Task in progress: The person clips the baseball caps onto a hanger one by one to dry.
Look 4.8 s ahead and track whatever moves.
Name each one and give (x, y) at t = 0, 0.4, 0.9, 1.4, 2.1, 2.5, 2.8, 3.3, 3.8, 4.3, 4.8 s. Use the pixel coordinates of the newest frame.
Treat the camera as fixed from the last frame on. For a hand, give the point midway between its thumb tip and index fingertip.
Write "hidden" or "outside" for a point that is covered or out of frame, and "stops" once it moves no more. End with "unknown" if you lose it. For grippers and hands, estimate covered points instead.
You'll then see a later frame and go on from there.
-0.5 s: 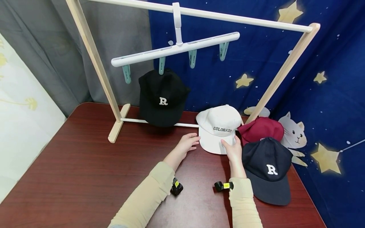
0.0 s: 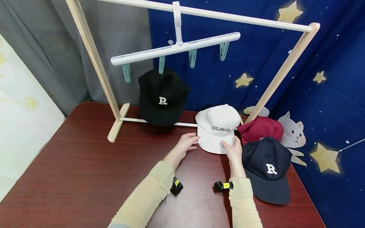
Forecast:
white COLORADO baseball cap: (218, 128) (216, 128) (215, 129) (215, 130) (214, 130) (214, 130) (214, 130) (214, 129) (213, 127) (209, 127) (202, 127)
left hand: (195, 136) (194, 137) (194, 137) (193, 138) (191, 138) (191, 137) (190, 137) (189, 135) (187, 135) (183, 134) (176, 135)
right hand: (227, 138) (227, 139) (226, 140) (225, 141) (223, 141) (224, 140) (223, 139) (224, 137) (222, 136) (219, 136) (214, 135)

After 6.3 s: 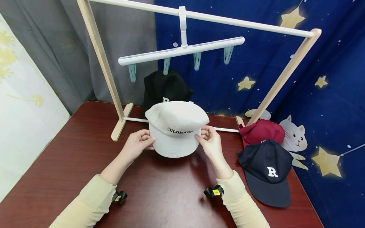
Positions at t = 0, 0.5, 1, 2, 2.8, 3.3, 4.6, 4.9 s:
white COLORADO baseball cap: (176, 128) (169, 126) (162, 125) (151, 121) (146, 118) (143, 116) (145, 115) (145, 114)
left hand: (151, 138) (145, 138) (139, 136) (128, 131) (123, 128) (120, 126) (119, 123) (118, 119)
right hand: (194, 132) (189, 128) (182, 127) (171, 123) (165, 120) stops

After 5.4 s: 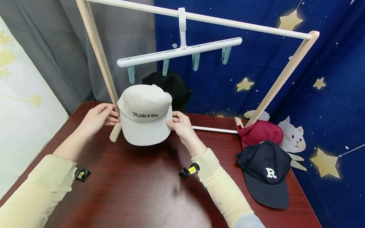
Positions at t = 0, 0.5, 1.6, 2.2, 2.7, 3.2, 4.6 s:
left hand: (110, 107) (109, 93) (115, 74) (123, 71) (125, 70) (127, 69) (125, 73)

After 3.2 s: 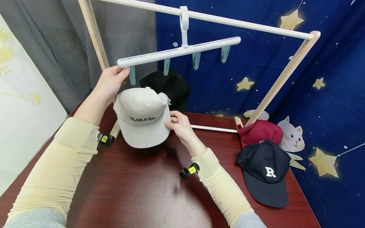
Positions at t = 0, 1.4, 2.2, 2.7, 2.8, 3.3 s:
white COLORADO baseball cap: (142, 117) (144, 114) (148, 111) stops
right hand: (161, 120) (162, 116) (166, 114) stops

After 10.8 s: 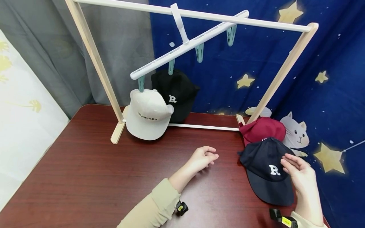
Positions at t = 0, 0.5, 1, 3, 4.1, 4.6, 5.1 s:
left hand: (214, 154) (222, 158) (228, 163) (242, 171) (245, 173) stops
right hand: (280, 158) (286, 165) (288, 168) unknown

